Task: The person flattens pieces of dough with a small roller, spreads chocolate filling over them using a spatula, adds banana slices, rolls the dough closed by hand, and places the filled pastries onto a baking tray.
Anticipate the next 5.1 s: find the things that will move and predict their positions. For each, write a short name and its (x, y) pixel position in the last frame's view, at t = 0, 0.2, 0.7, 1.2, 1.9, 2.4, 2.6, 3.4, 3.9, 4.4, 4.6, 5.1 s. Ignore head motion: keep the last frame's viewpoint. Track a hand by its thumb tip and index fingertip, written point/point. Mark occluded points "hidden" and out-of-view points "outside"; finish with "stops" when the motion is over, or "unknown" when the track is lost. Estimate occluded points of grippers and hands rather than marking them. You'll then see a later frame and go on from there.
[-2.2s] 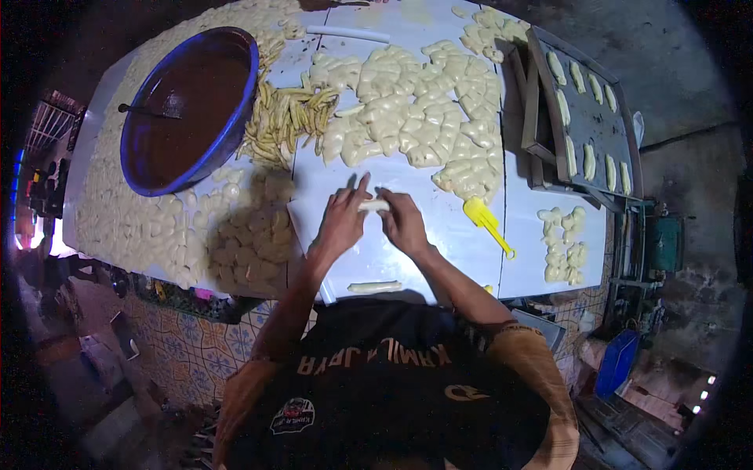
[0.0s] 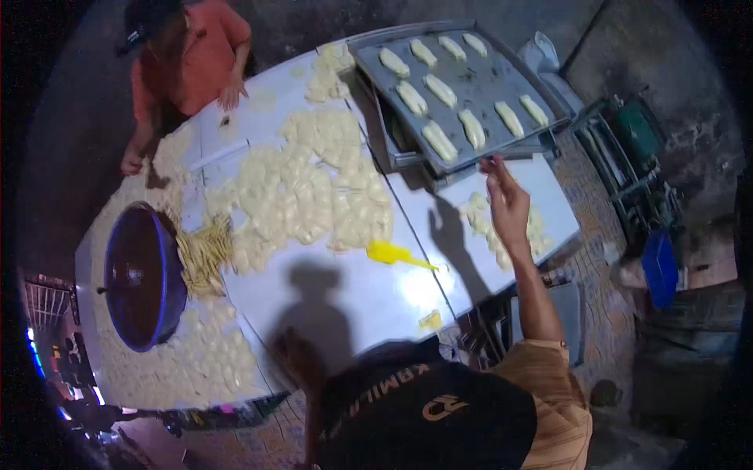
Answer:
small white roller: (255, 354) (255, 354) (255, 354) (255, 354) (255, 354) (255, 354) (255, 354) (255, 354) (255, 354) (302, 334) (321, 357) (294, 300)
piece of dough: hidden hidden hidden hidden (474, 214) (437, 275) (341, 332) (312, 335) stops
left hand: (300, 334)/(290, 326) (304, 334)/(290, 322) (299, 339)/(288, 327) (274, 366)/(270, 356) (317, 338)/(311, 326) (335, 332)/(329, 318) (329, 325)/(334, 307) (307, 333)/(281, 316) (294, 354)/(258, 347) (299, 340)/(294, 327) (311, 362)/(305, 350) (267, 263)/(243, 250)
right hand: (488, 176)/(492, 154) (453, 306)/(460, 280) (382, 362)/(375, 346) (315, 318)/(309, 284) (468, 212)/(474, 198) (423, 279)/(425, 265) (354, 340)/(335, 313) (328, 337)/(314, 319) (339, 332)/(325, 314) (334, 316)/(325, 305) (358, 340)/(345, 328) (316, 265)/(311, 251)

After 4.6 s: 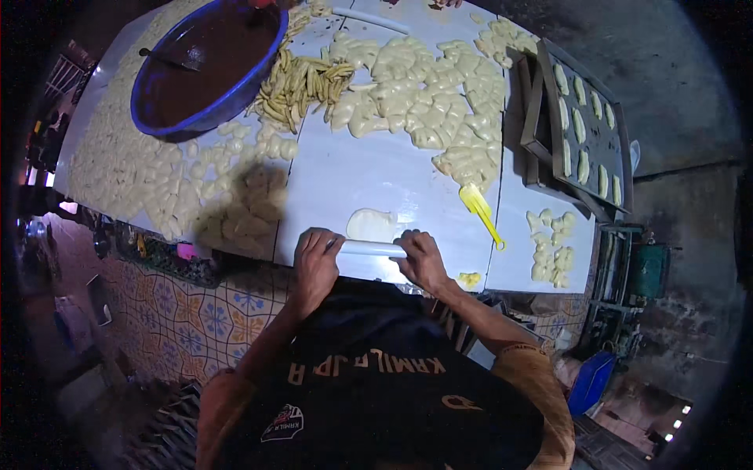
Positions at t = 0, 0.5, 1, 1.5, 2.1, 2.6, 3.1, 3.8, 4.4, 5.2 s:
yellow spatula: (480, 211) (480, 211) (483, 209) (282, 59) (213, 98) (339, 160) (389, 233) (496, 224) stops
small white roller: (369, 248) (376, 181) (345, 169) (304, 200) (312, 201) (302, 196) (309, 199) (301, 202) (302, 196) (301, 203)
banana slice: hidden hidden hidden hidden hidden hidden hidden hidden (323, 120) (372, 212)
left hand: (337, 248)/(340, 233) (368, 132)/(355, 105) (340, 189)/(349, 156) (328, 216)/(334, 190) (336, 227)/(341, 198) (319, 220)/(319, 198) (315, 213)/(320, 191) (310, 224)/(315, 195) (317, 221)/(321, 196) (360, 211)/(365, 204)
right hand: (396, 256)/(397, 238) (413, 167)/(415, 154) (478, 217)/(491, 214) (308, 61)/(310, 57) (230, 87)/(234, 85) (390, 163)/(364, 161) (399, 258)/(401, 232) (314, 132)/(319, 129) (327, 124)/(325, 117) (386, 224)/(381, 211)

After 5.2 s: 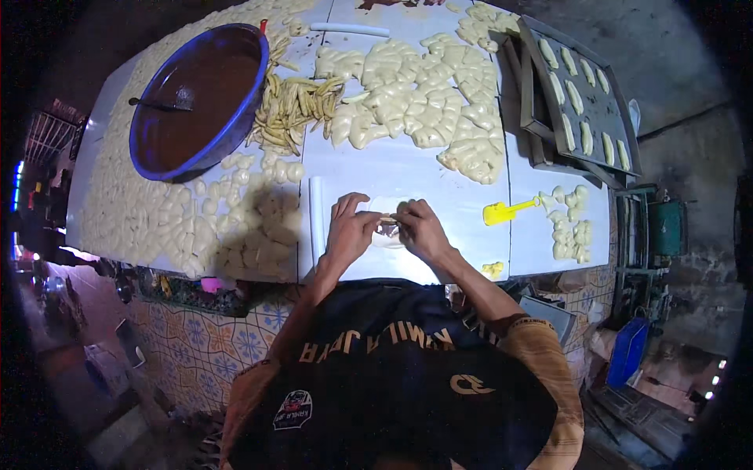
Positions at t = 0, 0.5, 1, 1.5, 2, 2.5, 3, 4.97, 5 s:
yellow spatula: (507, 210) (507, 210) (507, 210) (507, 210) (507, 210) (507, 210) (522, 201) (507, 210) (507, 210)
piece of dough: (387, 223) (389, 220) (391, 217) (392, 205) (395, 191) (381, 258) stops
left hand: (375, 220)/(379, 212) (376, 245)/(376, 236) (378, 237)/(382, 214) (382, 206)/(365, 177) (382, 198)/(387, 171) (351, 254)/(349, 232) (353, 257)/(342, 233) (330, 241)/(309, 222) (322, 247)/(304, 230)
right hand: (403, 228)/(395, 216) (398, 244)/(395, 234) (402, 240)/(403, 219) (391, 215)/(411, 188) (399, 201)/(401, 183) (403, 216)/(412, 189) (475, 200)/(470, 189) (405, 225)/(403, 203) (406, 225)/(403, 202)

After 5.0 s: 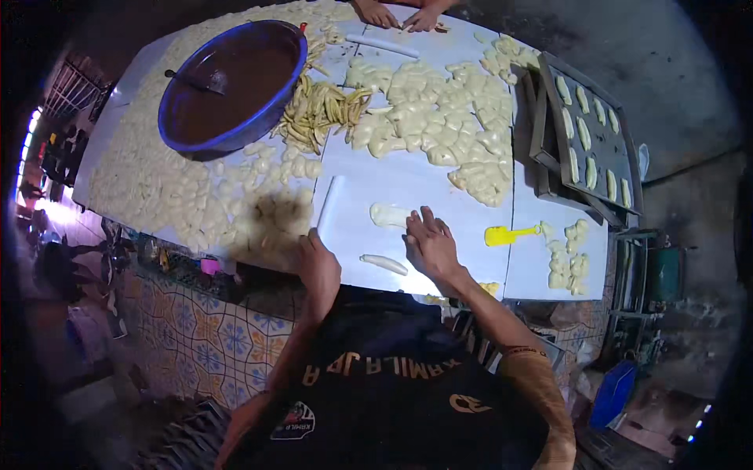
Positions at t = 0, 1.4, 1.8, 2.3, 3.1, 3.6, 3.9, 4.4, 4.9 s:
yellow spatula: (508, 235) (501, 236) (497, 231) (281, 87) (266, 102) (405, 223) (420, 235) (493, 218) (493, 218)
small white roller: (325, 219) (390, 180) (330, 206) (333, 216) (335, 216) (333, 207) (335, 210) (326, 208) (321, 206)
left hand: (327, 246)/(313, 227) (393, 189)/(406, 156) (339, 232)/(341, 203) (355, 242)/(351, 211) (355, 250)/(354, 216) (340, 237)/(340, 208) stops
right hand: (411, 238)/(411, 215) (505, 235)/(503, 220) (494, 236)/(499, 227) (298, 86)/(296, 79) (284, 98)/(280, 103) (415, 243)/(405, 223) (428, 257)/(426, 234) (362, 159)/(364, 154) (348, 150)/(343, 145)

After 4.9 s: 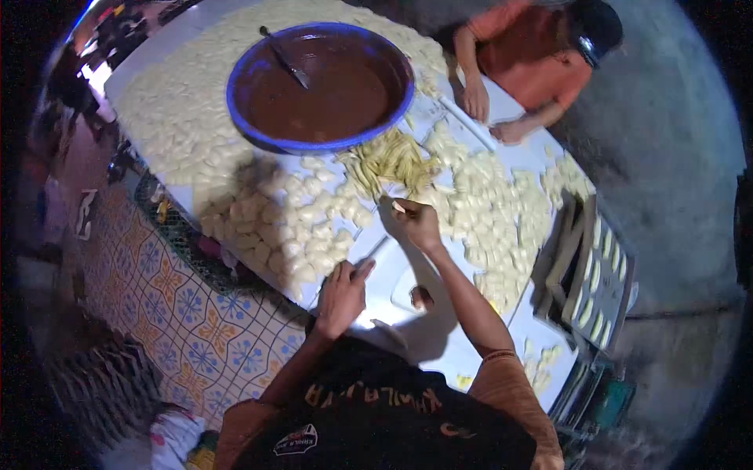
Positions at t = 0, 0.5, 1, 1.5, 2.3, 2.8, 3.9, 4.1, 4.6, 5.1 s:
small white roller: (364, 262) (365, 287) stops
piece of dough: (389, 333) (389, 333) (389, 333) (389, 333) (389, 333) (389, 330) (441, 331) (580, 306) (605, 286) (605, 286)
piece of dough: (415, 294) (415, 294) (419, 287) (418, 282) (430, 267) (393, 323) (449, 330) (584, 307) (609, 286) (609, 286)
banana slice: (398, 207) (417, 279) (414, 290) hidden hidden hidden hidden hidden hidden hidden
left hand: (361, 286)/(370, 258) (408, 275)/(415, 269) (397, 308)/(401, 298) (403, 289)/(417, 278) (423, 255)/(429, 220) (374, 318)/(396, 303) (359, 291)/(359, 268) (361, 295)/(363, 272) (359, 298)/(363, 276) (376, 303)/(387, 279)
right hand: (399, 209)/(396, 201) (419, 288)/(423, 279) (414, 310)/(417, 298) (419, 298)/(422, 283) (442, 268)/(453, 256) (400, 337)/(401, 313) (462, 309)/(444, 305) (583, 304)/(580, 298) (604, 309)/(611, 310) (433, 386)/(456, 377)

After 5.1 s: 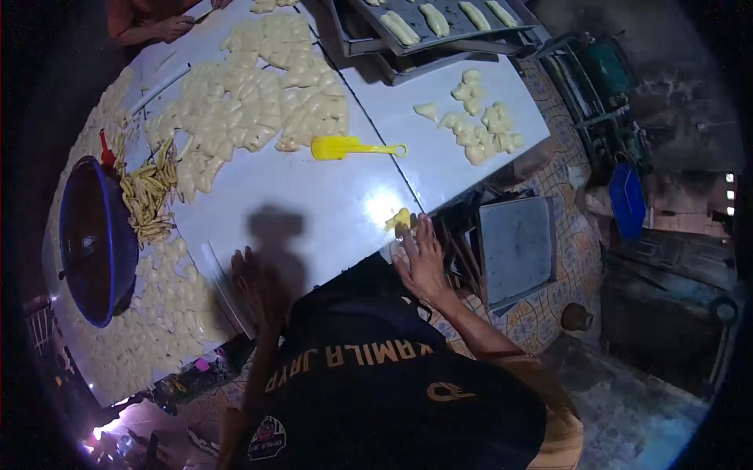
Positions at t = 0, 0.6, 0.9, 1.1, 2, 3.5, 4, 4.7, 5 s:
yellow spatula: (351, 148) (351, 148) (351, 148) (351, 148) (351, 148) (351, 148) (367, 147) (116, 205) (99, 280)
small white roller: (226, 288) (226, 288) (226, 288) (226, 288) (226, 288) (264, 258) (248, 207) (214, 282) (212, 275)
left hand: (268, 265)/(246, 246) (259, 281)/(235, 262) (264, 275)/(240, 255) (254, 285)/(251, 272) (279, 234)/(268, 223) (282, 252)/(260, 233) (257, 155)/(217, 135) (257, 269)/(244, 243) (263, 266)/(243, 242)
right hand: (396, 253)/(404, 222) (263, 274)/(245, 249) (252, 215)/(246, 177) (284, 293)/(268, 280) (285, 223)/(276, 215) (311, 234)/(301, 221) (335, 131)/(336, 112) (139, 187)/(147, 183) (110, 258)/(109, 253)

